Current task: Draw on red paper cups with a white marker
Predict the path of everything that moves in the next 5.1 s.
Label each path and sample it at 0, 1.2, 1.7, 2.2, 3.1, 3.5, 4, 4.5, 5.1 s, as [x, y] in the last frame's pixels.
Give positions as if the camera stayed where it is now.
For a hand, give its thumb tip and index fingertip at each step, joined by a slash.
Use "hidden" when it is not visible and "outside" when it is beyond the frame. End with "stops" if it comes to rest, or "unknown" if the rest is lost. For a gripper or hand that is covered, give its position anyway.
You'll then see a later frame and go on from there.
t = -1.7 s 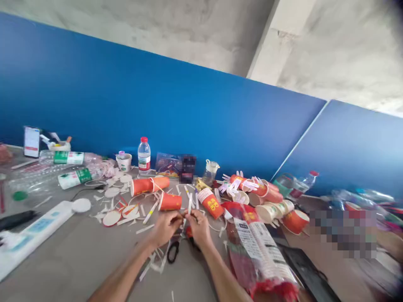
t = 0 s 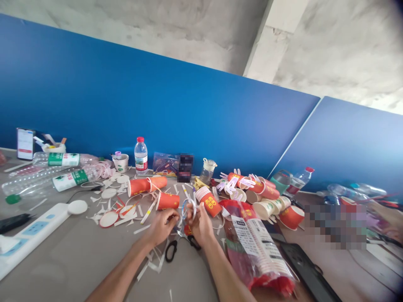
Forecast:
red paper cup with paper ears: [168, 201] [168, 201] [168, 201] [168, 201] [159, 195] [169, 200] stops
white tape strip: [191, 206] [181, 217] [186, 213] [191, 210] [200, 217] [204, 208] [196, 209] [175, 215] [177, 214]
left hand: [180, 216]/[178, 221] [180, 215]/[180, 221] [183, 219]/[182, 224] [185, 212]/[177, 218] [164, 195]/[159, 202] [172, 204]/[171, 206] [177, 208]/[173, 209] [182, 211]/[175, 210] [185, 214]/[172, 215]

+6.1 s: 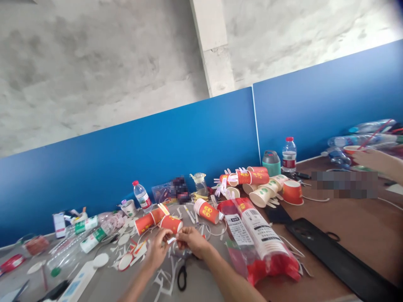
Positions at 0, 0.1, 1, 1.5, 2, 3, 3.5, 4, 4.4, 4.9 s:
white tape strip: [172, 240] [173, 240] [180, 234] [186, 217] [188, 213] [186, 224] [185, 230] [179, 231] stops
left hand: [178, 234]/[172, 237] [176, 234]/[172, 237] [172, 241]/[170, 245] [167, 221]/[164, 219] [173, 221]/[174, 214] [177, 226]/[184, 223] [163, 221]/[176, 226] [170, 222]/[183, 222] stops
right hand: [169, 232]/[179, 242] [170, 230]/[180, 240] [180, 219]/[189, 233] [192, 210]/[193, 219] [184, 220]/[191, 204] [180, 232]/[188, 209] [184, 220]/[192, 226] [177, 226]/[186, 230] stops

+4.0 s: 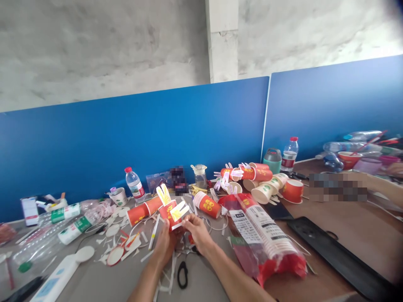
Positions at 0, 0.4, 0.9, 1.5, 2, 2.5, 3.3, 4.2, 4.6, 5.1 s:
left hand: [169, 215]/[180, 214] [171, 216]/[179, 216] [169, 216]/[180, 215] [173, 226]/[181, 211] [176, 222]/[180, 218] [176, 225]/[181, 221] [178, 222]/[177, 215] [182, 223]/[175, 214] stops
right hand: [178, 219]/[186, 224] [177, 221]/[186, 224] [177, 221]/[186, 224] [176, 222]/[186, 224] [178, 216]/[186, 224] [182, 215]/[188, 221] [182, 225]/[183, 227] stops

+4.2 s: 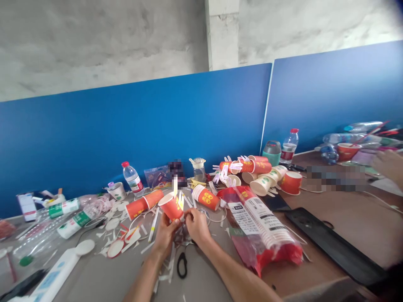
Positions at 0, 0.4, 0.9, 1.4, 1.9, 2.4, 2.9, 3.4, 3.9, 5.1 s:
left hand: [181, 217]/[174, 208] [180, 217]/[172, 208] [181, 217]/[172, 208] [181, 217]/[173, 209] [181, 215]/[174, 208] [181, 215]/[173, 210] [179, 214]/[173, 208] [180, 214]/[172, 211] [181, 215]/[171, 210] [162, 210]/[168, 211]

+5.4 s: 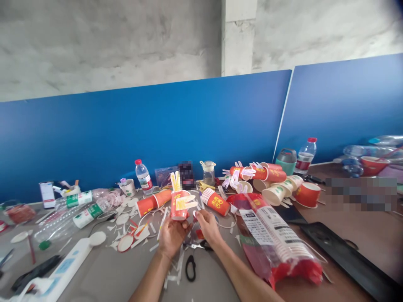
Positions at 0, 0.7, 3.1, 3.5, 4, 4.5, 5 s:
red paper cup with paper ears: [180, 206] [183, 207] [200, 205] [205, 203] [202, 207] [198, 213] [212, 205]
two joined red paper cups: [154, 202] [154, 202] hidden [154, 246] [173, 255] [176, 254] [180, 233]
right hand: [194, 211]/[196, 220] [194, 215]/[197, 219] [202, 204]/[201, 205] [205, 201]/[205, 199] [203, 206]/[199, 206] [199, 208]/[195, 210] [213, 202]/[208, 202]

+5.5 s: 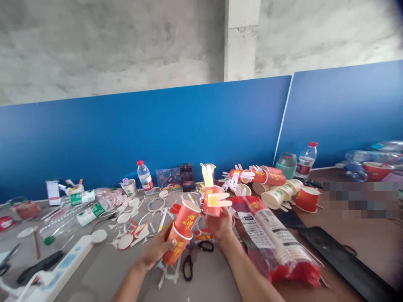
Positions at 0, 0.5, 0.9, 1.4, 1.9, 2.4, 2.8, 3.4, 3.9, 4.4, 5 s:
red paper cup with paper ears: [213, 201] [209, 202] [206, 202] [206, 201] [205, 202] [204, 202] [204, 202] [197, 200] [201, 198] [199, 199] [176, 185]
two joined red paper cups: [181, 232] [185, 225] [187, 226] [186, 225] [187, 228] [188, 228] [185, 226] [182, 226] [185, 233] [184, 233] [177, 219]
left hand: [176, 239]/[179, 222] [184, 240]/[180, 216] [185, 240]/[181, 217] [180, 235]/[180, 216] [184, 236]/[182, 217] [183, 238]/[185, 217] [182, 234]/[178, 214] [183, 232]/[170, 213] [180, 231]/[178, 212] [183, 236]/[183, 217] [173, 224]/[169, 210]
right hand: [215, 201]/[210, 196] [209, 205]/[209, 197] [207, 208]/[206, 195] [207, 207]/[204, 195] [205, 208]/[205, 196] [204, 210]/[203, 197] [202, 212]/[204, 203] [182, 230]/[187, 212] [187, 229]/[190, 221] [187, 230]/[189, 222] [175, 242]/[176, 215]

